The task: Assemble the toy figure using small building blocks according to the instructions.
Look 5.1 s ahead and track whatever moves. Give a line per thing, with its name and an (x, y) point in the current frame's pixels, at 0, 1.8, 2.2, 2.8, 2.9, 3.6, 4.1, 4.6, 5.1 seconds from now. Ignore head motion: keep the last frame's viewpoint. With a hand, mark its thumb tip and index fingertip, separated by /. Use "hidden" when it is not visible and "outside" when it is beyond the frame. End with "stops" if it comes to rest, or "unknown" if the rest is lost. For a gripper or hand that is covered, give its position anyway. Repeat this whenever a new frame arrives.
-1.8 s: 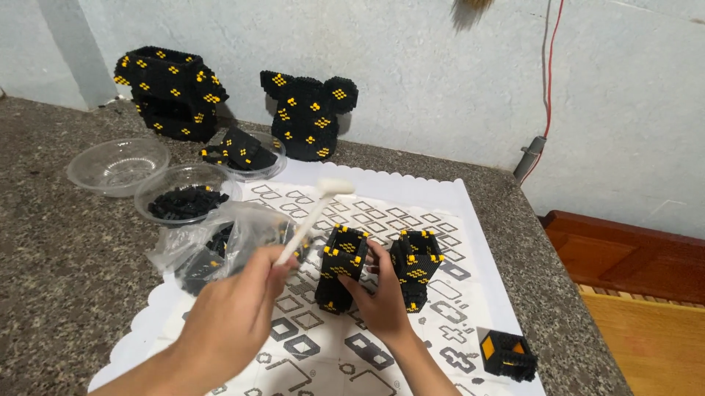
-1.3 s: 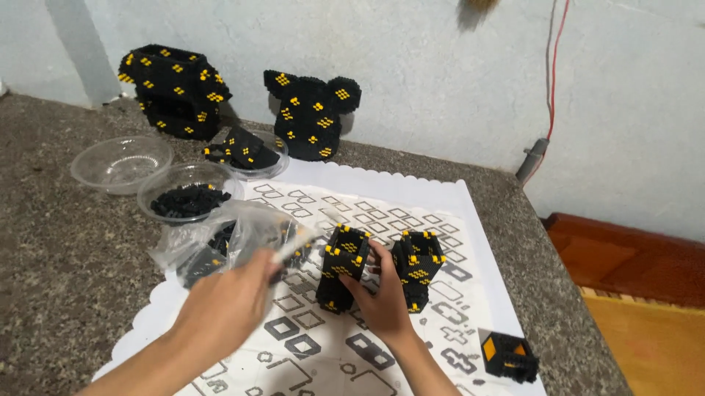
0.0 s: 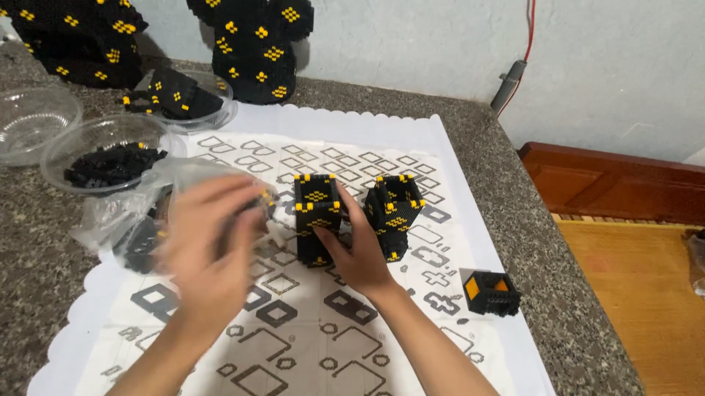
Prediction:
small white plastic hammer: (274, 234) (274, 234) (274, 234) (267, 235) (253, 214) (307, 180) (289, 195) (275, 206) (263, 215)
black and yellow block leg: (317, 218) (309, 217) (313, 219) (308, 220) (309, 220) (314, 224) (311, 215) (306, 215) (301, 203)
right hand: (320, 223)/(337, 177) (315, 224)/(331, 179) (319, 225)/(331, 181) (317, 228)/(335, 180) (317, 229)/(335, 180) (317, 231)/(331, 186) (316, 228)/(334, 184) (300, 231)/(338, 183) (292, 218)/(335, 172)

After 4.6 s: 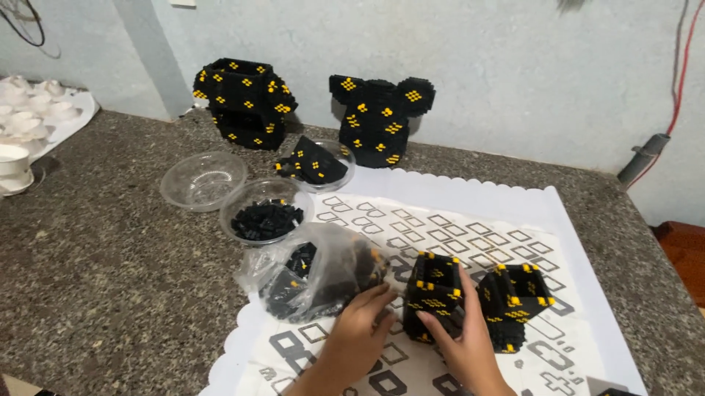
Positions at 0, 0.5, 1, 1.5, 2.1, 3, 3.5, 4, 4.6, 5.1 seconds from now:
small white plastic hammer: (400, 279) (384, 282) (375, 269) (422, 270) (421, 269) (418, 261) (380, 257) hidden hidden (390, 296)
black and yellow block leg: (433, 297) (430, 283) (436, 289) (434, 293) (431, 291) (432, 293) (432, 290) stops
left hand: (393, 312)/(395, 290) (362, 309)/(380, 290) (367, 285)/(372, 267) (407, 278)/(421, 267) (403, 269)/(423, 262) (413, 272)/(420, 257) (359, 291)/(383, 259) (318, 246)/(326, 234) (250, 97)/(261, 108) (224, 78)/(240, 82)
right hand: (424, 309)/(460, 264) (417, 295)/(458, 253) (426, 299)/(463, 258) (422, 302)/(456, 260) (421, 301)/(452, 260) (422, 300)/(448, 259) (421, 300)/(456, 257) (341, 339)/(359, 293) (286, 239)/(291, 216) (283, 243)/(293, 223)

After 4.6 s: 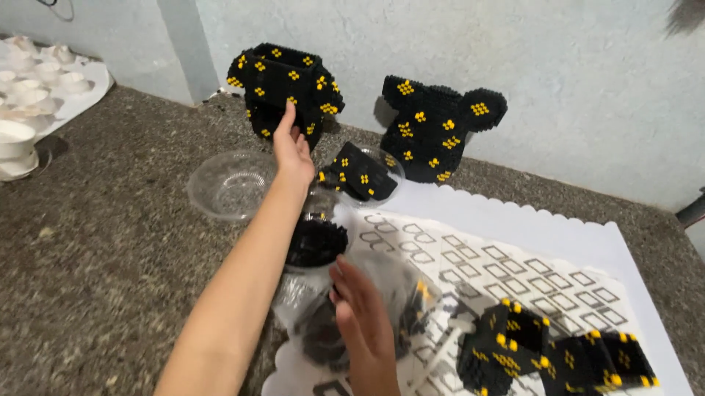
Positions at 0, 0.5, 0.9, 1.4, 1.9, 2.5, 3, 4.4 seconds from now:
black and yellow block leg: (503, 346) (503, 346) (503, 346) (503, 346) (503, 346) (503, 346) (503, 346) outside
large hollow black and yellow block torso: (284, 95) (270, 107) (278, 106) (317, 118) (474, 270) (583, 350) outside (671, 295)
left hand: (290, 105)/(294, 114) (261, 78)/(274, 82) (268, 84)/(275, 82) (271, 87)/(300, 80) (410, 242)/(440, 245) outside outside outside/(524, 355)
right hand: (344, 305)/(343, 267) (340, 310)/(342, 273) (344, 311)/(347, 274) (361, 329)/(371, 280) outside/(559, 344) outside/(523, 363) outside outside/(691, 311)

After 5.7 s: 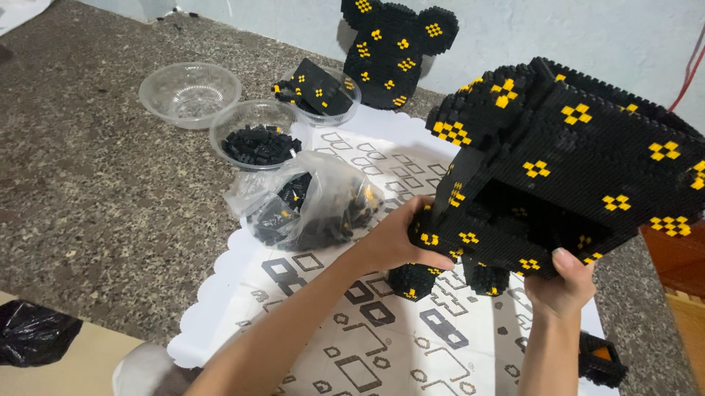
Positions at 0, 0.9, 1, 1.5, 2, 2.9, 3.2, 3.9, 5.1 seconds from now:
black and yellow block leg: (419, 264) (414, 273) (414, 275) (419, 279) stops
large hollow black and yellow block torso: (562, 176) (548, 182) (548, 182) (551, 185) (554, 187) (552, 194) (552, 193) (551, 198) (552, 201)
left hand: (449, 267)/(445, 209) (447, 273)/(447, 211) (448, 271)/(447, 212) (451, 275)/(451, 225) (454, 276)/(451, 227) (434, 257)/(445, 186) (435, 257)/(447, 186) (444, 272)/(449, 180) (489, 227)/(462, 245)
right hand: (557, 252)/(579, 201) (545, 264)/(559, 217) (544, 264)/(559, 215) (550, 270)/(572, 217) (553, 269)/(573, 218) (547, 276)/(567, 225) (545, 277)/(566, 227) (528, 280)/(556, 236) (520, 283)/(551, 236)

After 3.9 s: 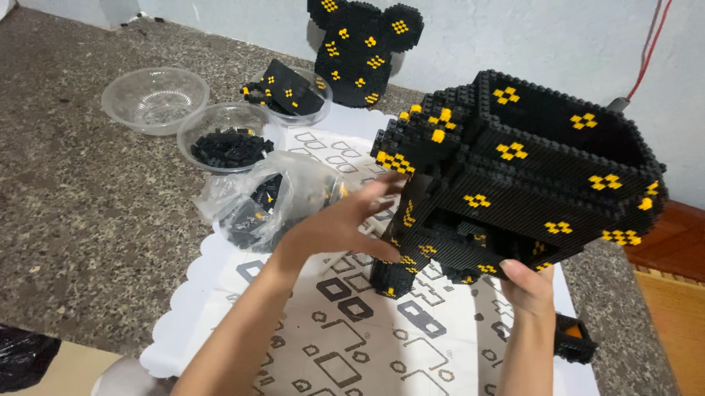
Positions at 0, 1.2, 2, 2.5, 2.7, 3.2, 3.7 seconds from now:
large hollow black and yellow block torso: (512, 184) (511, 185) (488, 174) (482, 173) (483, 170) (494, 170) (494, 178)
left hand: (411, 261)/(414, 171) (451, 214)/(425, 232) (442, 211)/(431, 211) (439, 212)/(428, 215) (436, 210)/(416, 212) (432, 239)/(424, 185) (405, 259)/(410, 218)
right hand: (499, 265)/(522, 221) (490, 268)/(516, 220) (484, 270)/(505, 213) (476, 271)/(485, 220) (463, 274)/(477, 223) (460, 261)/(475, 216) (457, 259)/(482, 218)

